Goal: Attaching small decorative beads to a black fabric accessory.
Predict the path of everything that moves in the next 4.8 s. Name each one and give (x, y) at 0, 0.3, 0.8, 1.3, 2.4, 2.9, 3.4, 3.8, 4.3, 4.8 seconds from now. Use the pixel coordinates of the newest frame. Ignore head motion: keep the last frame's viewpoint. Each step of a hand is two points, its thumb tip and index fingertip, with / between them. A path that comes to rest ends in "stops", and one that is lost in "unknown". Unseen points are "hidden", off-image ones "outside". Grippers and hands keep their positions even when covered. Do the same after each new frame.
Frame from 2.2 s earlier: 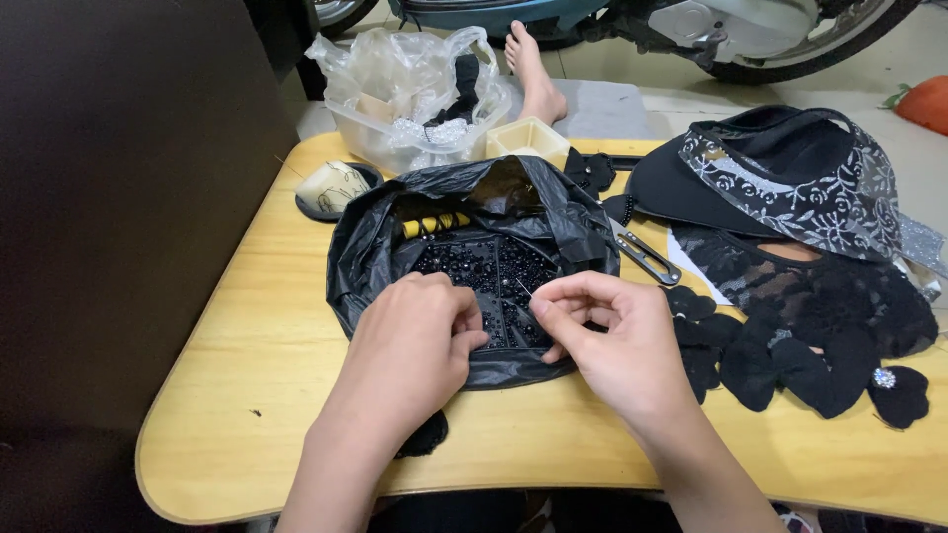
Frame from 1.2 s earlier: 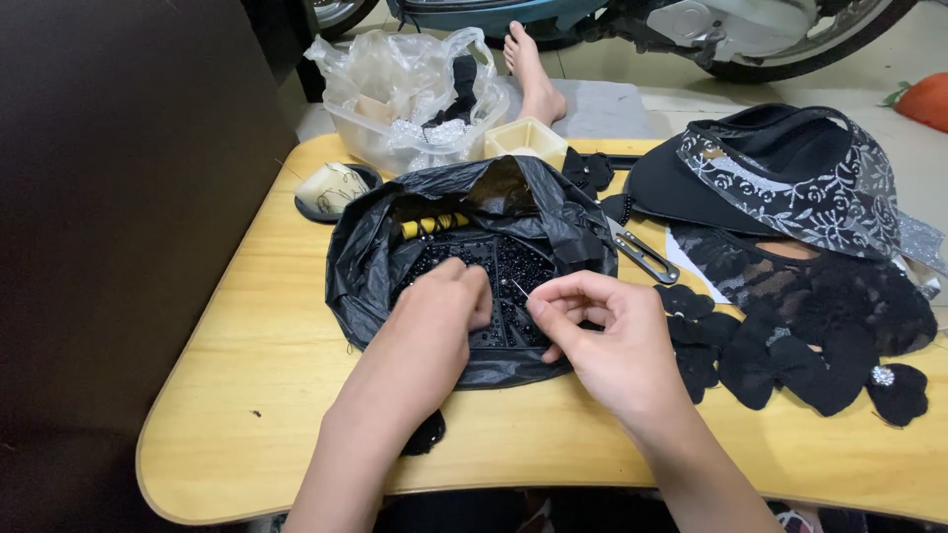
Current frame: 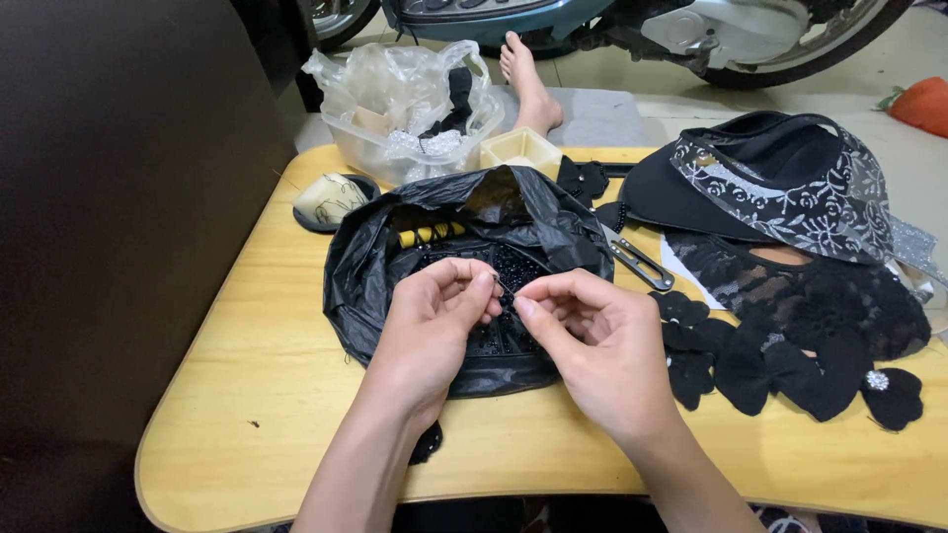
sewing needle: (505, 287) (506, 290) (508, 292) (508, 294) (510, 293) (532, 257) (533, 261) (535, 263) (530, 265) (521, 281)
left hand: (489, 276)/(500, 275) (493, 276)/(498, 269) (485, 277)/(480, 248) (493, 281)/(484, 254) (492, 280)/(483, 249) (477, 330)/(466, 337) (474, 320)/(481, 320) (511, 331)/(498, 339) (509, 327)/(495, 337) (511, 270)/(479, 249)
right hand: (519, 306)/(515, 292) (519, 306)/(515, 296) (519, 308)/(515, 294) (519, 308)/(517, 294) (521, 309)/(518, 296) (552, 286)/(542, 265) (551, 290)/(546, 268) (550, 291)/(547, 272) (545, 294)/(542, 273) (531, 300)/(526, 282)

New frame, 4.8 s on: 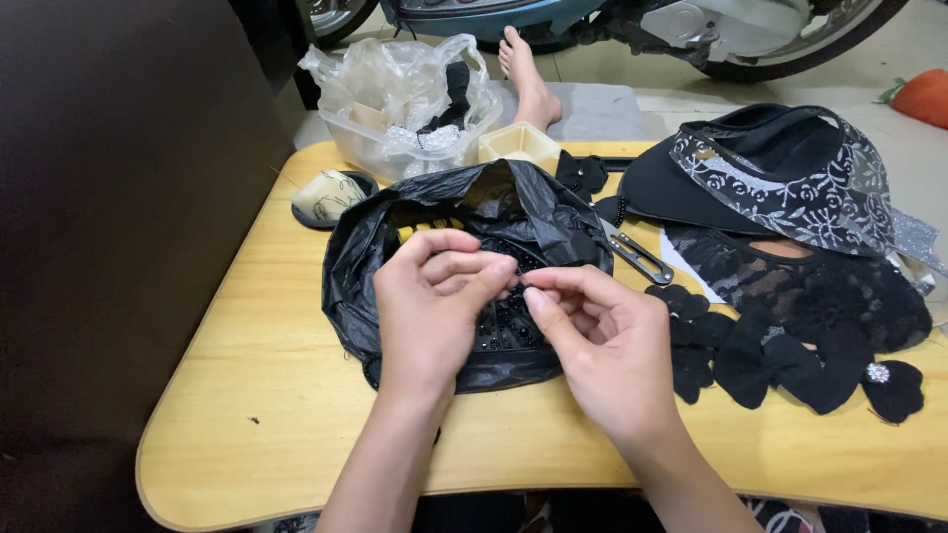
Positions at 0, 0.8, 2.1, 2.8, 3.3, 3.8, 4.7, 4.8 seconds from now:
small black bead: (517, 272) (515, 272) (513, 274) (513, 274) (517, 274) (514, 273) (498, 262) (498, 262)
left hand: (510, 266)/(477, 245) (507, 272)/(482, 259) (507, 275)/(482, 258) (509, 278)/(479, 257) (511, 277)/(485, 258) (510, 277)/(479, 256) (500, 264)/(492, 258) (498, 263)/(493, 258)

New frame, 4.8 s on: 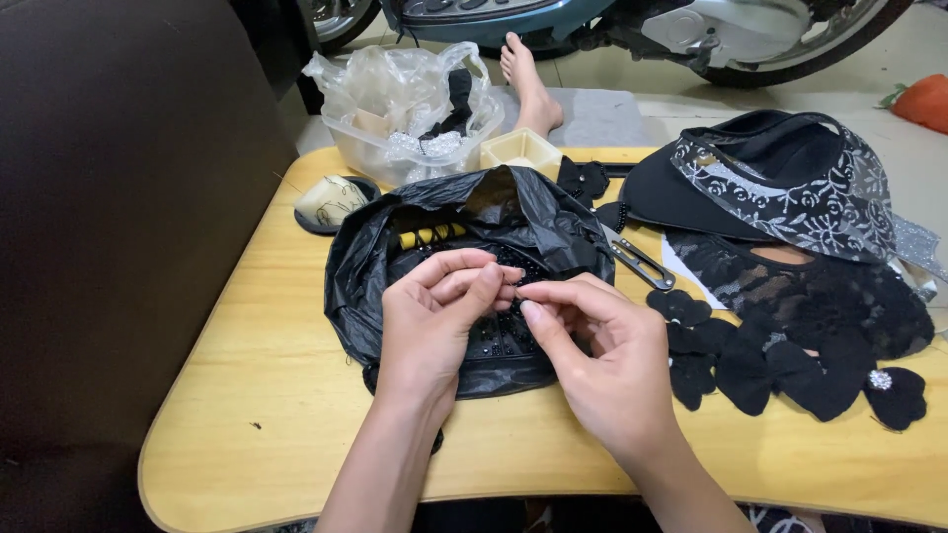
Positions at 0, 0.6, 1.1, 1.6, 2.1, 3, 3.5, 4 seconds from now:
sewing needle: (511, 289) (512, 289) (519, 286) (504, 285) (505, 291) (541, 287) (548, 282) (670, 229)
small black bead: (499, 268) (500, 267) (513, 278) (490, 273) (511, 301) hidden hidden hidden
left hand: (500, 269)/(495, 263) (500, 267)/(500, 265) (512, 279)/(507, 269) (484, 261)/(491, 263) (495, 267)/(495, 267) (535, 281)/(525, 269) (557, 296)/(552, 265) (530, 319)/(528, 287)
right hand: (527, 306)/(514, 294) (526, 307)/(513, 293) (532, 306)/(518, 287) (525, 308)/(512, 290) (519, 312)/(506, 293) (530, 306)/(561, 283) (559, 299)/(556, 283) (682, 233)/(659, 255)

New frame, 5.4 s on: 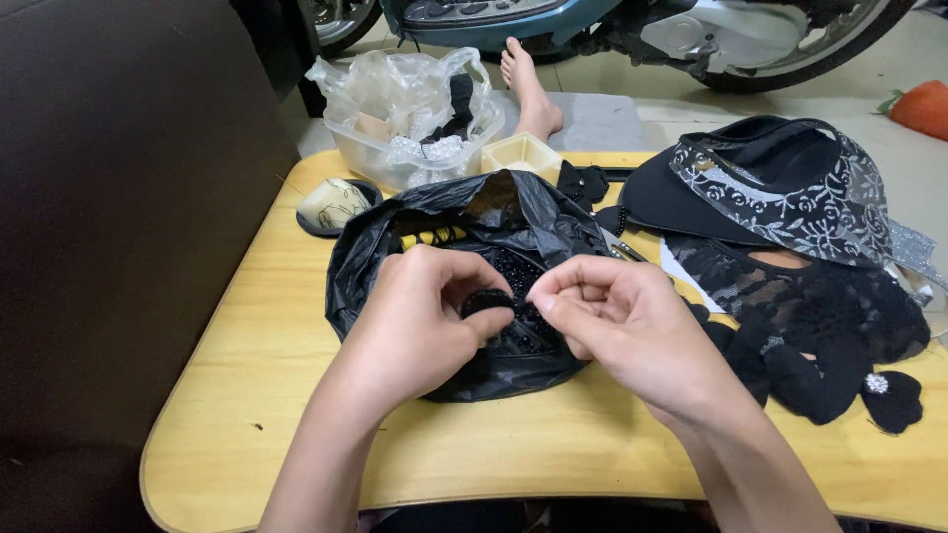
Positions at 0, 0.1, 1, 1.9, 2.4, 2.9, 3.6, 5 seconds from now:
sewing needle: (527, 299) (529, 291) (541, 276) (543, 277) (543, 277) (547, 270) (551, 271) (510, 268)
black fabric bow with pearl: (487, 308) (492, 323) (526, 308) (539, 305) (540, 307) (545, 304) (541, 303) (490, 292)
left hand: (511, 317)/(511, 302) (511, 310)/(514, 302) (528, 273)/(527, 276) (546, 283)/(540, 275) (544, 284)/(537, 280) (539, 272)/(544, 271) (540, 272)/(541, 277) (487, 267)/(487, 263)
right hand: (534, 300)/(528, 311) (536, 292)/(528, 298) (551, 283)/(542, 291) (551, 284)/(545, 281) (552, 284)/(545, 279) (556, 277)/(552, 270) (565, 273)/(559, 279) (520, 285)/(502, 296)

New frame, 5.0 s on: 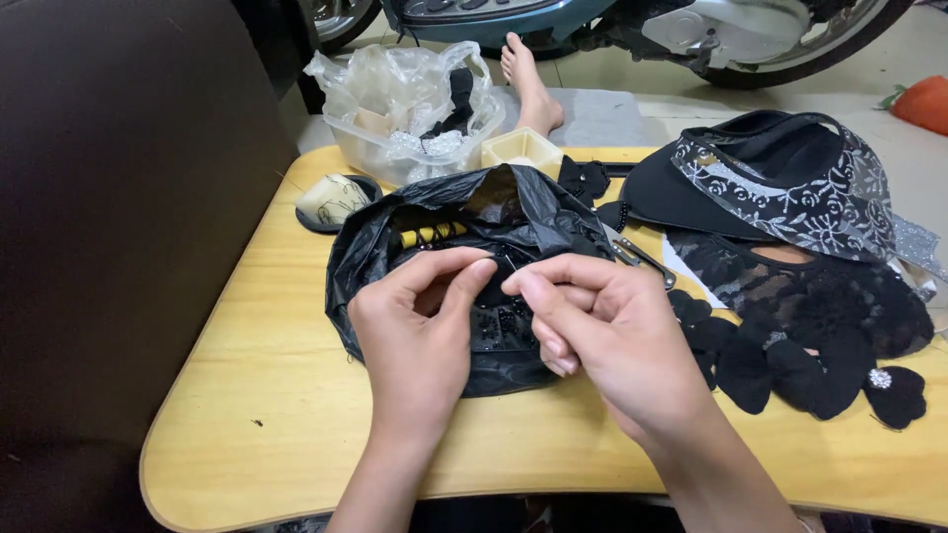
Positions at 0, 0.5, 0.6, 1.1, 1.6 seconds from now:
black fabric bow with pearl: (490, 289) (500, 290) (500, 290) (528, 261) (516, 275)
left hand: (487, 264)/(488, 260) (501, 262)/(501, 262) (501, 262)/(501, 259) (501, 263)/(508, 266) (500, 265)/(506, 274)

